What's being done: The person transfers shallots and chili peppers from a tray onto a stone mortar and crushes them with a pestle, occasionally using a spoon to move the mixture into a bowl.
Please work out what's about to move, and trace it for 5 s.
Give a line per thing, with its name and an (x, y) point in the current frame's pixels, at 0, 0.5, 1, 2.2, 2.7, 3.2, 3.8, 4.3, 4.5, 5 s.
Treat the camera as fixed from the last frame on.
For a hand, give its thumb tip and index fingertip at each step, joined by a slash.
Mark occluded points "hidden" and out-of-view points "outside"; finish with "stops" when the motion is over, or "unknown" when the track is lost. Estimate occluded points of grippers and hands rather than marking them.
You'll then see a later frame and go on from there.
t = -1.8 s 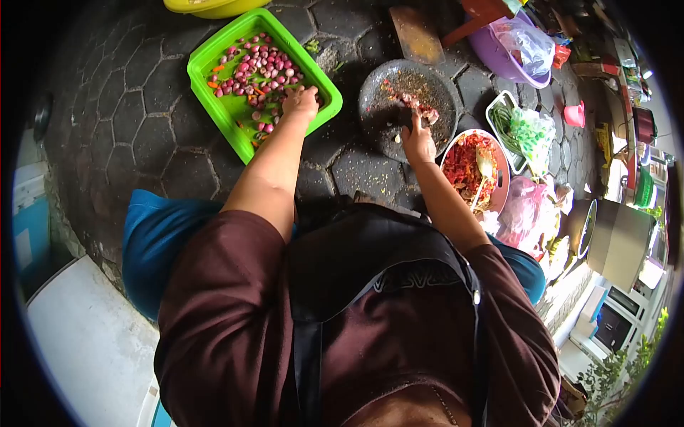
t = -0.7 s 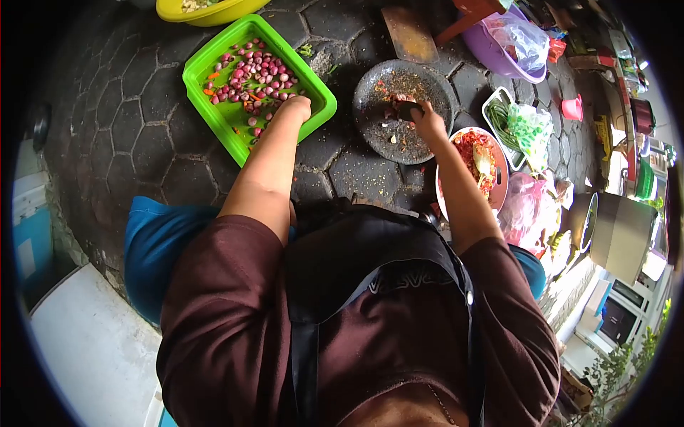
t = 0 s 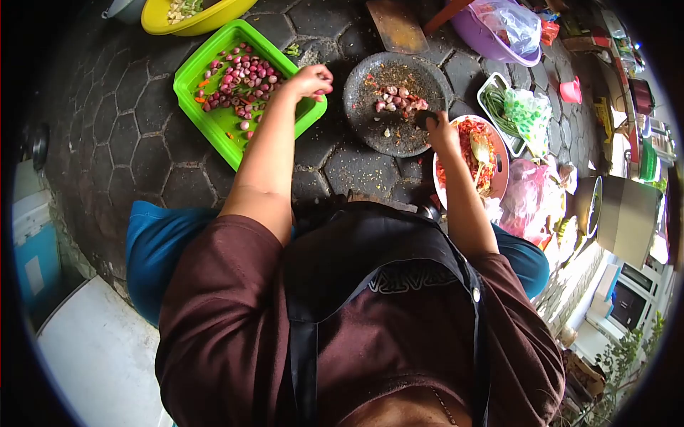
dark stone pestle: (425, 120) (419, 121) (397, 103) (388, 95) (391, 90) (394, 92) (404, 122) (407, 100) (402, 107) (409, 116)
handful of peeled shallots: (320, 90) (379, 97) (358, 94) hidden hidden hidden hidden hidden hidden hidden
left hand: (333, 90)/(333, 82) (383, 92)/(383, 88) (367, 88)/(369, 87) (306, 211)/(304, 208) (305, 207)/(302, 204) (307, 210)/(305, 207) (371, 118)/(370, 113) (378, 111)/(377, 106) (383, 112)/(381, 107) (392, 112)/(396, 107)
right hand: (430, 120)/(439, 113) (426, 122)/(433, 116) (404, 105)/(410, 94) (389, 103)/(399, 89) (394, 94)/(400, 85) (398, 92)/(403, 84) (410, 133)/(413, 116) (413, 101)/(418, 90) (410, 113)/(416, 101) (414, 126)/(420, 114)

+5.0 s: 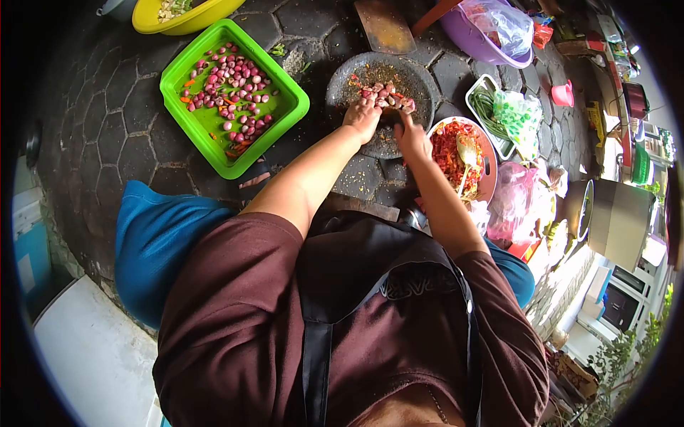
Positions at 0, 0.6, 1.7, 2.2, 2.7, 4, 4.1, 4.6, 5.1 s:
dark stone pestle: (392, 116) (404, 118) (388, 103) (383, 113) (396, 111) (398, 117) (396, 117) (379, 108) (380, 107)
left hand: (375, 113)/(380, 107) (356, 89)/(356, 84) (361, 110)/(356, 109) (374, 100)/(373, 103) (367, 92)/(363, 93) (378, 107)/(384, 97) (375, 103)/(380, 97) (312, 70)/(311, 66) (321, 91)/(323, 88)
right hand: (397, 127)/(404, 114) (410, 121)/(418, 110) (391, 113)/(400, 97) (387, 123)/(396, 109) (404, 115)/(411, 106) (408, 117)/(414, 108) (406, 119)/(412, 110) (382, 118)/(390, 101) (383, 113)/(392, 96)

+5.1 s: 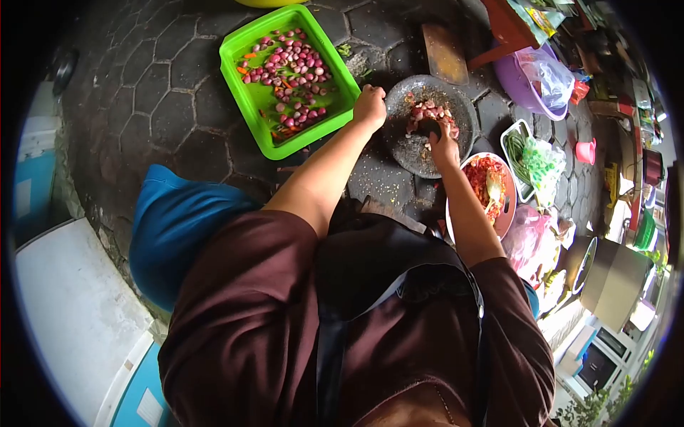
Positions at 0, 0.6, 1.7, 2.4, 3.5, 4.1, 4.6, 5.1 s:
dark stone pestle: (430, 128) (440, 126) (443, 135) (449, 137) (445, 133) (446, 139) (443, 136) (439, 132)
handful of peeled shallots: hidden (272, 71) (329, 81) (419, 103) (416, 115) (421, 106) hidden hidden
left hand: (381, 99)/(383, 96) (281, 74)/(283, 75) (334, 79)/(336, 75) (420, 99)/(419, 95) (417, 132)/(418, 132) (420, 102)/(420, 100) (399, 83)/(399, 80) (311, 91)/(300, 88)
right hand: (432, 134)/(442, 121) (449, 127)/(451, 120) (452, 137)/(455, 133) (452, 144)/(462, 134) (442, 143)/(452, 134) (449, 144)/(456, 136) (448, 140)/(454, 130) (447, 136)/(453, 129)

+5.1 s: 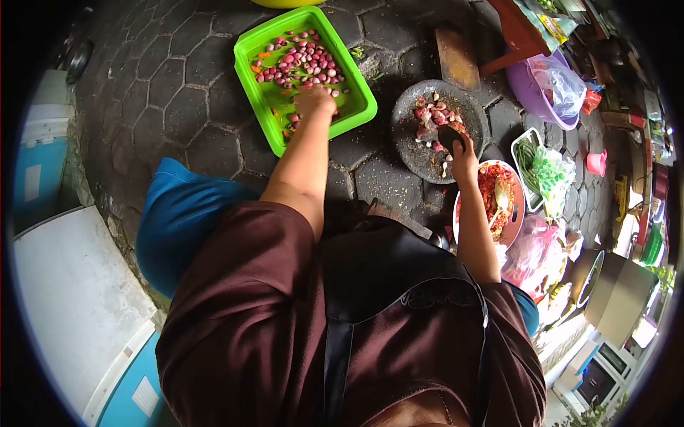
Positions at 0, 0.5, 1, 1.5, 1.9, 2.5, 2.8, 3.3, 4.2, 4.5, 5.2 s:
dark stone pestle: (449, 138) (454, 144) (458, 151) (456, 129) (457, 127) (446, 134) (462, 139) (443, 134) (463, 140) (462, 137) (447, 127)
handful of peeled shallots: hidden (325, 93) (441, 124) (427, 111) hidden hidden hidden hidden hidden hidden hidden
left hand: (323, 93)/(312, 89) (335, 97)/(334, 96) (444, 131)/(444, 127) (437, 94)/(433, 101) (433, 115)/(431, 117) (435, 128)/(430, 126) (440, 132)/(432, 129) (436, 108)/(435, 112) (444, 124)/(448, 124) (434, 105)/(434, 102) (426, 115)/(425, 122)
right hand: (457, 142)/(463, 135) (462, 149)/(467, 142) (465, 155)/(470, 150) (454, 143)/(466, 131) (459, 137)/(471, 125) (451, 139)/(459, 129) (468, 144)/(473, 138) (444, 147)/(453, 134) (472, 145)/(476, 139) (467, 143)/(474, 136) (444, 140)/(455, 127)

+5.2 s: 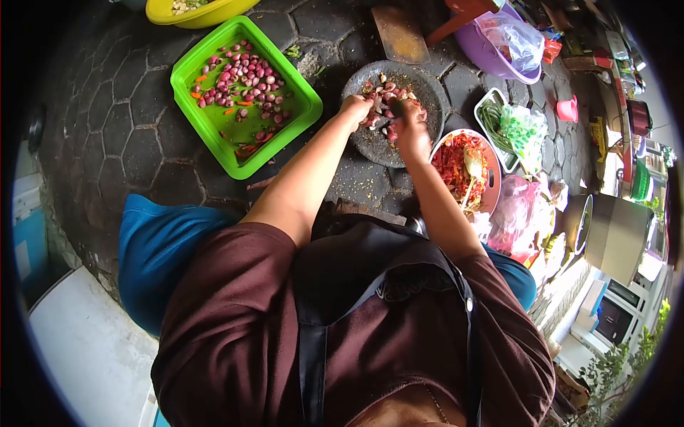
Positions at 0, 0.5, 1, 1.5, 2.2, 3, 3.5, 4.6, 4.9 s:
dark stone pestle: (399, 109) (390, 113) (391, 113) (388, 109) (404, 126) (392, 115) (410, 126) (407, 116) (411, 134)
left hand: (375, 100)/(376, 108) (379, 102)/(378, 111) (377, 100)/(374, 108) (382, 116)/(380, 120) (327, 81)/(329, 86) (377, 93)/(371, 94) (388, 101)/(385, 108) (374, 94)/(376, 90) (393, 116)/(396, 103)
right hand: (398, 123)/(408, 107) (394, 124)/(402, 110) (397, 121)/(402, 107) (395, 119)/(400, 105) (405, 136)/(410, 121) (396, 126)/(403, 110) (418, 130)/(424, 120) (414, 122)/(420, 112) (417, 139)/(424, 128)

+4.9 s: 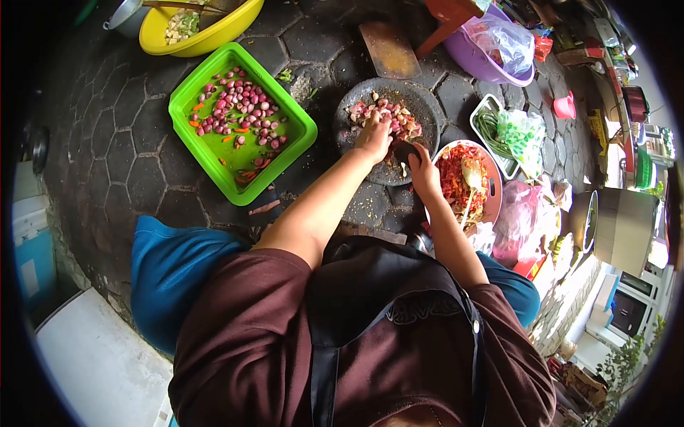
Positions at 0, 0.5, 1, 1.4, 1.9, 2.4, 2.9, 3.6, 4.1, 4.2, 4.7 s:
dark stone pestle: (405, 152) (392, 143) (387, 145) (392, 143) (381, 147) (390, 141) (382, 151) (391, 109) (384, 108) (383, 94) (372, 120)
left hand: (387, 134)/(389, 121) (328, 115)/(337, 105) (352, 130)/(354, 107) (367, 174)/(367, 130) (364, 153)/(360, 128) (349, 217)/(358, 214) (357, 217)/(359, 217) (365, 149)/(377, 135) (354, 134)/(340, 107) (353, 135)/(340, 107) (350, 130)/(338, 104)
right hand: (412, 156)/(418, 144) (395, 155)/(402, 135) (390, 160)/(397, 139) (393, 158)/(404, 138) (387, 158)/(394, 140) (396, 141)/(399, 129) (388, 155)/(392, 140) (397, 109)/(402, 98) (390, 105)/(395, 96) (386, 96)/(394, 86) (379, 124)/(385, 111)

